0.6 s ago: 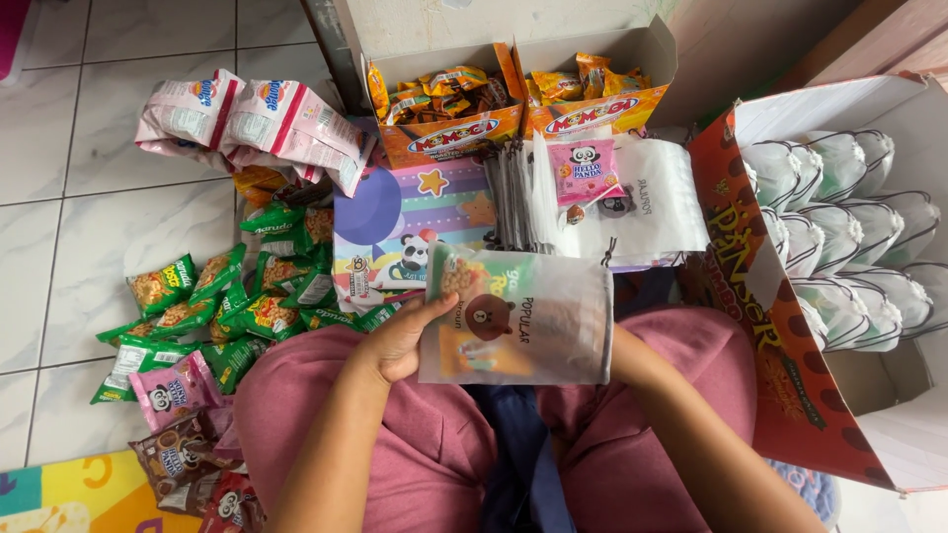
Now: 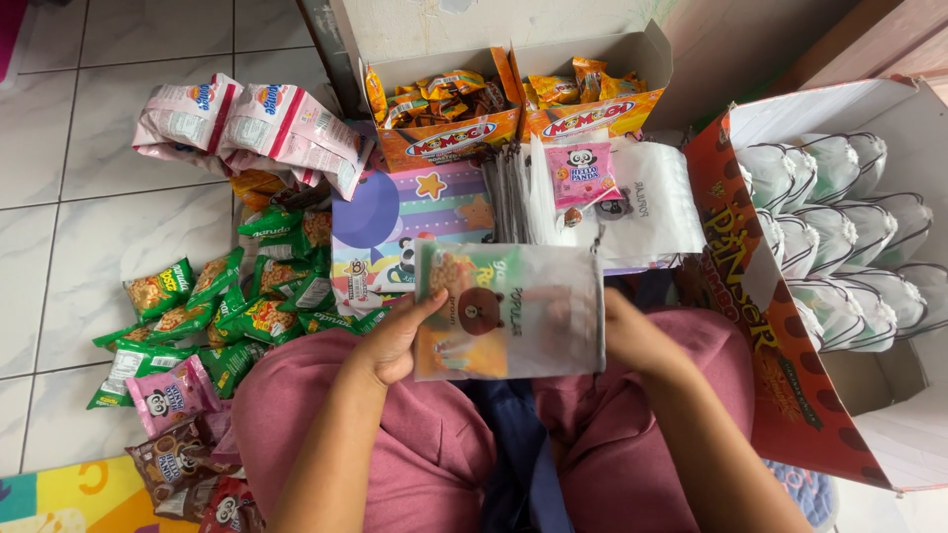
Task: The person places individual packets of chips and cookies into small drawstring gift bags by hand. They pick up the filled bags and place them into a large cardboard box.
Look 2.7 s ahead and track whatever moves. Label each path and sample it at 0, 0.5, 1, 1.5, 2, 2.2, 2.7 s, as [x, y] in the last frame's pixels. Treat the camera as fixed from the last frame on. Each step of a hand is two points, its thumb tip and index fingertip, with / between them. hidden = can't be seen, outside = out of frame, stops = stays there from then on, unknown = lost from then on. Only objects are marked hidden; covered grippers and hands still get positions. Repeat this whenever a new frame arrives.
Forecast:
translucent drawstring gift bag with snacks: [508, 311] [513, 331] [507, 285] [511, 286] [511, 287] [522, 299] [530, 314]
pink Hello Panda cookie packet: [581, 173] [581, 173] [581, 173] [587, 177] [679, 194] [627, 261] [583, 305]
left hand: [450, 289]/[460, 289] [436, 293]/[509, 328] [434, 288]/[450, 284] [440, 284]/[455, 274] [419, 274]/[459, 268] [433, 283]/[470, 278] [449, 284]/[483, 287]
right hand: [632, 258]/[556, 259] [581, 371]/[534, 369] [643, 170]/[632, 153] [594, 173]/[580, 149] [696, 208]/[699, 175] [642, 272]/[650, 250] [613, 323]/[611, 295]

